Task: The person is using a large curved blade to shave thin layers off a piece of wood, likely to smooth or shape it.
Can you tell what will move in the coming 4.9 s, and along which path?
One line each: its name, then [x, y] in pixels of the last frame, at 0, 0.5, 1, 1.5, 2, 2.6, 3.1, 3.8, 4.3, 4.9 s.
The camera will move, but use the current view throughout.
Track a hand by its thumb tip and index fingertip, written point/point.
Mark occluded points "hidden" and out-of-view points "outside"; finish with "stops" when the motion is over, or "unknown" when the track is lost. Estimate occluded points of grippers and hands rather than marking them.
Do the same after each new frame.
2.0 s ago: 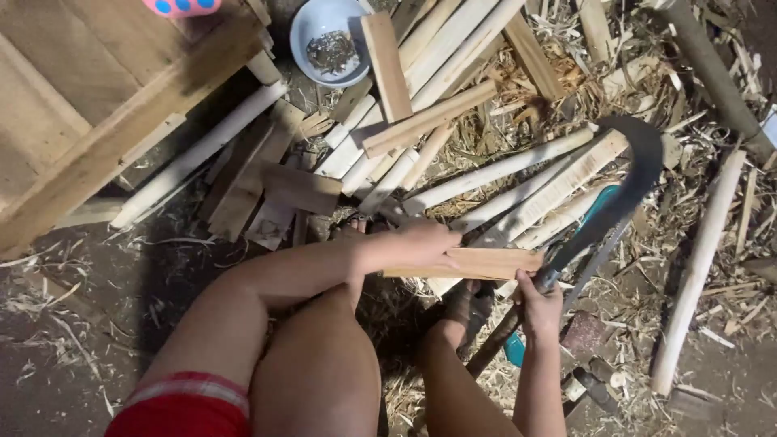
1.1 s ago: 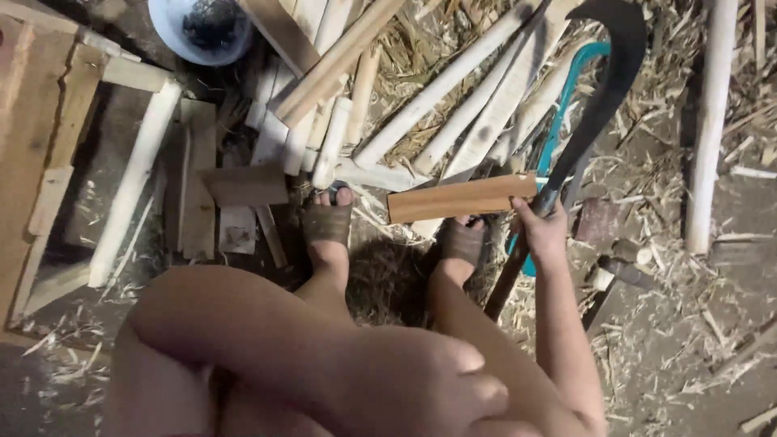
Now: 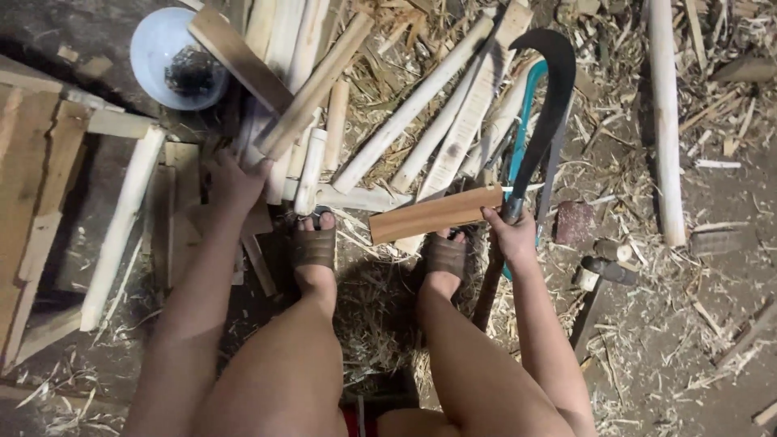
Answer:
long-handled curved blade: [527, 168] [530, 166] [526, 166] [544, 173] [607, 180] [570, 174] [498, 140] [450, 158] [455, 156] [511, 132]
reddish-brown wooden slat: [435, 214] [437, 215] [434, 215] [446, 215] [485, 203] [454, 211] [397, 141] [380, 135] stops
pale knotted wooden plank: [277, 67] [252, 79] [218, 105] [261, 96] [412, 141] [408, 133] stops
left hand: [267, 160]/[234, 155] [262, 179]/[242, 183] [154, 159]/[165, 173] [168, 179]/[183, 183] [305, 163]/[301, 176] [375, 185]/[368, 149] [375, 168]/[372, 158] [372, 147]/[360, 144] stops
right hand: [488, 210]/[502, 214] [489, 210]/[502, 215] [486, 213]/[497, 217] [500, 213]/[512, 218] [550, 207]/[559, 212] [522, 205]/[533, 209] [488, 179]/[490, 190] [454, 194]/[466, 203] [458, 192]/[469, 203] [496, 173]/[504, 181]

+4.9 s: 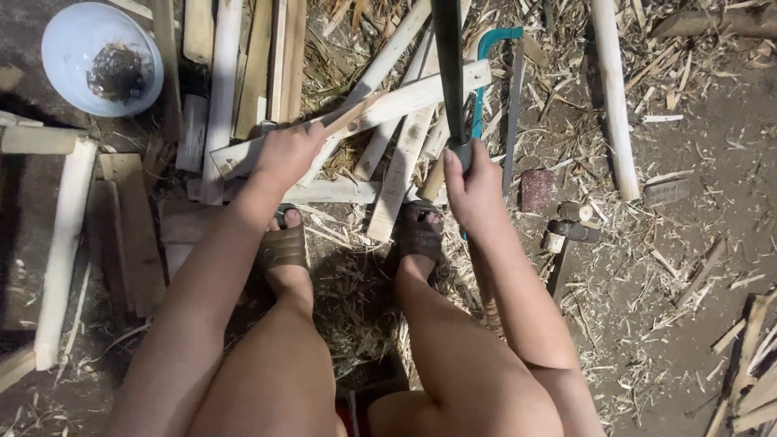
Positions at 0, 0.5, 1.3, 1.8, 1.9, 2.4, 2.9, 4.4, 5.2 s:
long-handled curved blade: [455, 109] [403, 131] [406, 136] [426, 120] [454, 111] [401, 134] [398, 133] [410, 145] [406, 136]
reddish-brown wooden slat: [333, 125] [335, 118] [334, 122] [334, 120] [334, 122] [333, 117] [333, 127] [349, 156] [323, 130]
left hand: [317, 137]/[309, 138] [308, 134]/[308, 136] [308, 134]/[310, 136] [309, 133]/[310, 136] [309, 133]/[311, 135] [309, 134]/[309, 137] [307, 140]/[308, 144] [339, 171]/[324, 165] [310, 137]/[296, 145]
right hand: [445, 154]/[455, 160] [408, 170]/[416, 178] [412, 175]/[440, 166] [424, 163]/[439, 161] [440, 152]/[455, 153] [407, 172]/[421, 178] [410, 169]/[427, 171] [434, 178]/[448, 169] [416, 168]/[428, 174]

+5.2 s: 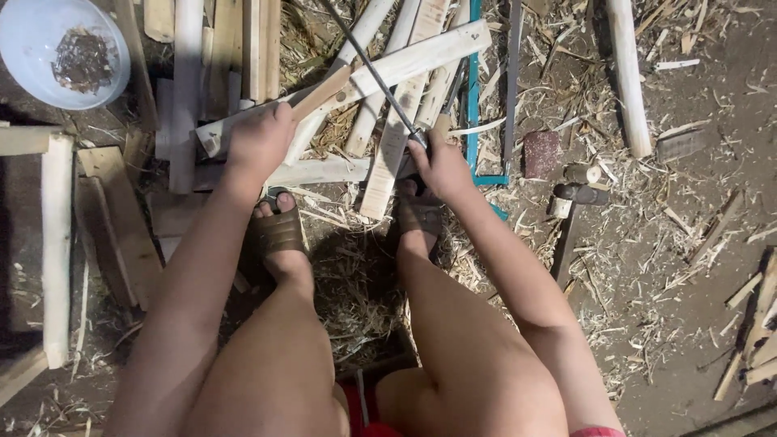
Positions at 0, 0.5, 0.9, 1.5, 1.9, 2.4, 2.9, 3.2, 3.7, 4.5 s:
long-handled curved blade: [396, 107] [393, 112] [397, 90] [385, 109] [385, 113] [388, 112] [383, 112] [383, 113] [388, 116] [397, 112]
right hand: [408, 142]/[422, 147] [404, 147]/[415, 152] [404, 130]/[416, 131] [397, 142]/[405, 151] [394, 146]/[403, 152] [395, 141]/[410, 147] [391, 141]/[398, 154] [394, 145]/[398, 159] [396, 148]/[417, 153] [402, 146]/[418, 147]

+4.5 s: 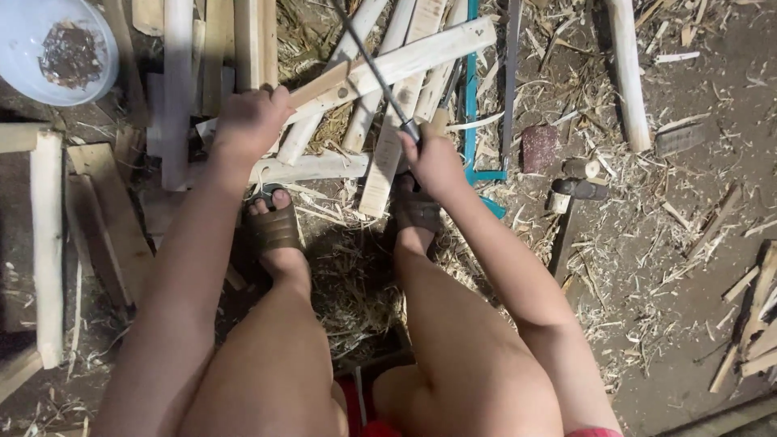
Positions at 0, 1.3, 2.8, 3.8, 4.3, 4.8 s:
long-handled curved blade: [392, 101] [420, 66] [399, 87] [408, 81] [375, 118] [375, 110]
left hand: [292, 105]/[273, 110] [290, 106]/[271, 112] [282, 103]/[272, 116] [290, 114]/[272, 123] [278, 113]/[269, 123] [289, 114]/[274, 129]
right hand: [398, 135]/[414, 136] [412, 111]/[425, 118] [398, 122]/[412, 124] [405, 120]/[411, 127] [385, 149]/[401, 156] [389, 143]/[410, 150]

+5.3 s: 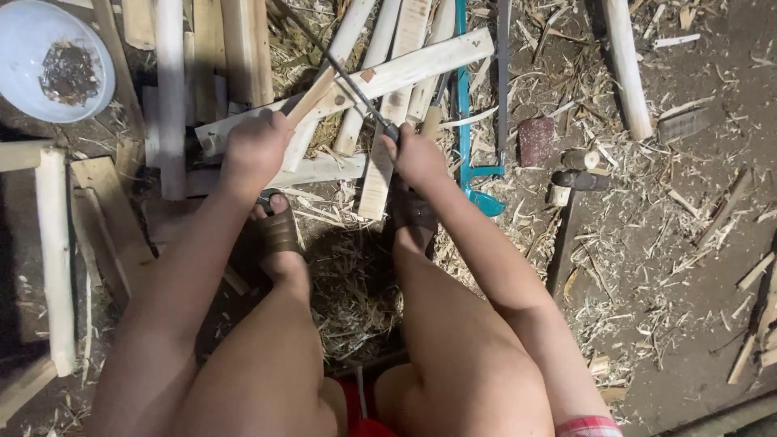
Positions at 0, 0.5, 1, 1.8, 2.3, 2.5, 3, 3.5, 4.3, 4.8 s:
long-handled curved blade: [370, 107] [409, 57] [373, 109] [377, 108] [382, 111] [388, 102] [381, 103] [380, 112] [388, 114] [386, 117]
reddish-brown wooden slat: [301, 108] [300, 106] [301, 105] [304, 113] [304, 105] [303, 105] [300, 88] [303, 103] [310, 106] [311, 113]
left hand: [285, 120]/[272, 136] [288, 127]/[273, 122] [284, 117]/[270, 132] [289, 128]/[276, 134] [288, 113]/[271, 125] [289, 110]/[270, 122] [278, 105]/[274, 113] [265, 103]/[272, 116] [300, 115]/[280, 125] [300, 123]/[278, 130]
right hand: [383, 138]/[404, 140] [403, 96]/[411, 102] [384, 141]/[395, 151] [394, 140]/[416, 138] [398, 141]/[404, 161] [391, 138]/[411, 144] [390, 141]/[403, 149] [397, 137]/[398, 161] [390, 148]/[402, 162] [387, 151]/[400, 158]

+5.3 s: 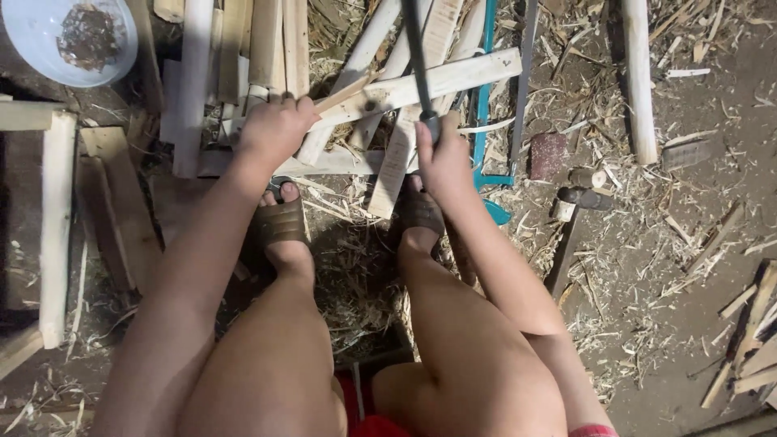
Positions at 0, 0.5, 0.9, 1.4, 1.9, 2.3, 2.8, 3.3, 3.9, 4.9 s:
long-handled curved blade: [422, 87] [395, 111] [395, 109] [412, 90] [395, 116] [394, 117] [416, 87] [391, 114] [435, 81] [454, 115]
reddish-brown wooden slat: [325, 103] [326, 103] [327, 104] [325, 103] [326, 105] [323, 106] [325, 102] [325, 108] [327, 102] [299, 112]
left hand: [314, 112]/[293, 115] [316, 111]/[294, 115] [319, 114]/[295, 120] [312, 111]/[292, 120] [316, 110]/[294, 120] [314, 111]/[290, 126] [311, 111]/[293, 119] [313, 116]/[294, 121] [314, 111]/[295, 117] [290, 111]/[281, 106]
right hand: [414, 127]/[428, 131] [399, 148]/[415, 156] [404, 143]/[423, 147] [407, 130]/[422, 135] [402, 145]/[409, 157] [408, 147]/[401, 173] [411, 129]/[425, 134] [398, 148]/[416, 157] [426, 120]/[438, 122] [458, 160]/[475, 161]

